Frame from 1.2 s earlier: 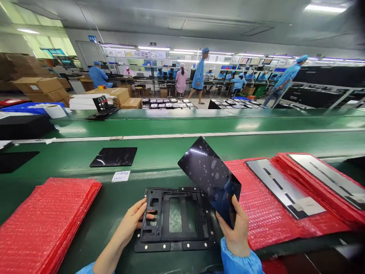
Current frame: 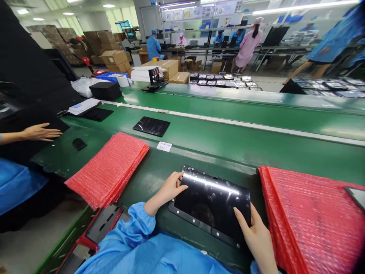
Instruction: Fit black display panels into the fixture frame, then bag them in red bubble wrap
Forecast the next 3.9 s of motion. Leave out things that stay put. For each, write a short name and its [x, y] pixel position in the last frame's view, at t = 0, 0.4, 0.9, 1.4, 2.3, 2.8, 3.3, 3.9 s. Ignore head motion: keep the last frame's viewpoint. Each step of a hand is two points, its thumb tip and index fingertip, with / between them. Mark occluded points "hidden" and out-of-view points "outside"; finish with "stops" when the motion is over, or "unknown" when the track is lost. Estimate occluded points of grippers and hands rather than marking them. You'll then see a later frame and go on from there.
black display panel: [213, 201] [213, 202] [213, 202] [211, 201] [209, 199] [207, 198] [210, 190] [209, 186]
left hand: [186, 186]/[187, 177] [185, 186]/[186, 176] [186, 187]/[185, 177] [185, 186]/[185, 178] [189, 198]/[187, 176] [186, 184]/[184, 172] [178, 171]/[180, 164] [176, 170]/[176, 161]
right hand: [236, 211]/[246, 199] [236, 210]/[246, 199] [235, 210]/[245, 203] [233, 209]/[239, 199] [229, 212]/[230, 193] [213, 182]/[209, 177] [253, 204]/[262, 193] [253, 223]/[241, 200]

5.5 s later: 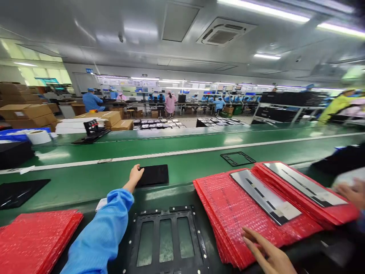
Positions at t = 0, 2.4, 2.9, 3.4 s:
black display panel: [152, 175] [126, 176] stops
black display panel: [263, 195] [184, 207] [160, 251] [168, 229]
red bubble wrap bag: [251, 209] hidden [30, 245] [30, 245]
right hand: [246, 236]/[241, 226] [200, 212]/[198, 199] [189, 238]/[173, 230] unknown

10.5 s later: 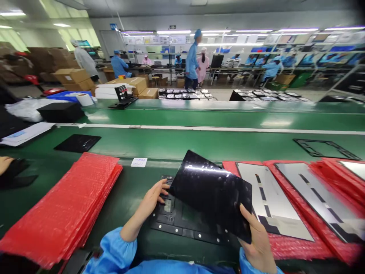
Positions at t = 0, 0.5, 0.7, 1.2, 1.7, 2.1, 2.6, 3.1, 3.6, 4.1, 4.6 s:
black display panel: [212, 192] [189, 204] [188, 203] [188, 204] [190, 205] [189, 204] [189, 202] [187, 203] [188, 204] [183, 191] [186, 190]
left hand: [162, 183]/[168, 180] [166, 196]/[166, 184] [165, 197]/[166, 186] [165, 197]/[166, 186] [167, 198]/[168, 188] [165, 198]/[165, 188] [164, 196]/[165, 188] [168, 211]/[166, 188] [163, 194]/[166, 186] [151, 184]/[151, 176] [151, 183]/[152, 174]
right hand: [231, 227]/[237, 204] [213, 208]/[221, 194] [211, 210]/[220, 196] [211, 209]/[220, 196] [210, 209]/[220, 199] [212, 208]/[221, 197] [212, 210]/[212, 193] [204, 212]/[206, 193] [192, 187]/[191, 184] [219, 208]/[219, 193] [222, 219]/[213, 204]

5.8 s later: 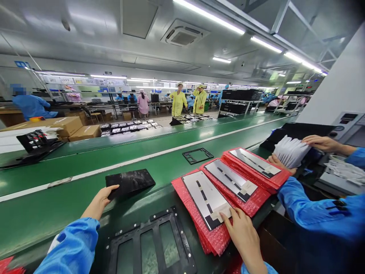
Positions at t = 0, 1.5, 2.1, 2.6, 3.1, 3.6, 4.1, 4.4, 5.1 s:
black display panel: [130, 183] [44, 221] stops
black display panel: [206, 198] [162, 259] [153, 249] [150, 251] [155, 238] [169, 233] [157, 242] [141, 248] [142, 251]
clear protective film: hidden hidden hidden hidden hidden [173, 265] [152, 266] [154, 219] [150, 218]
left hand: [118, 183]/[115, 184] [120, 257]/[126, 218] [123, 238]/[129, 241] [112, 229]/[116, 220] unknown
right hand: [223, 213]/[230, 209] [190, 226]/[186, 229] [180, 229]/[174, 216] [178, 235]/[173, 223] [180, 225]/[181, 224] [194, 253]/[191, 234] [182, 222]/[178, 216] [171, 224]/[165, 218] [171, 226]/[164, 220]

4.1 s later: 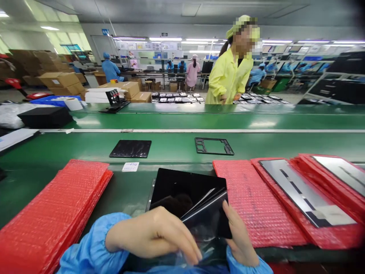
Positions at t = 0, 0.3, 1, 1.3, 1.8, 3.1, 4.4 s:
black display panel: [188, 202] [177, 199] [178, 201] [180, 201] [182, 187] [186, 183] [227, 181]
black plastic frame: [214, 146] [214, 146] [214, 146] [214, 146] [214, 146] hidden [179, 205]
clear protective film: [202, 225] [204, 188] [193, 184] [194, 193] [182, 187] hidden hidden
left hand: [185, 243]/[208, 263] [183, 166]/[189, 154] [174, 160]/[178, 153] [169, 156]/[176, 155] [203, 238]/[210, 200] unknown
right hand: [221, 201]/[215, 193] [210, 197]/[203, 190] [210, 199]/[202, 191] [213, 198]/[206, 190] [206, 194]/[205, 183] [214, 188]/[208, 181] [233, 215]/[248, 199]

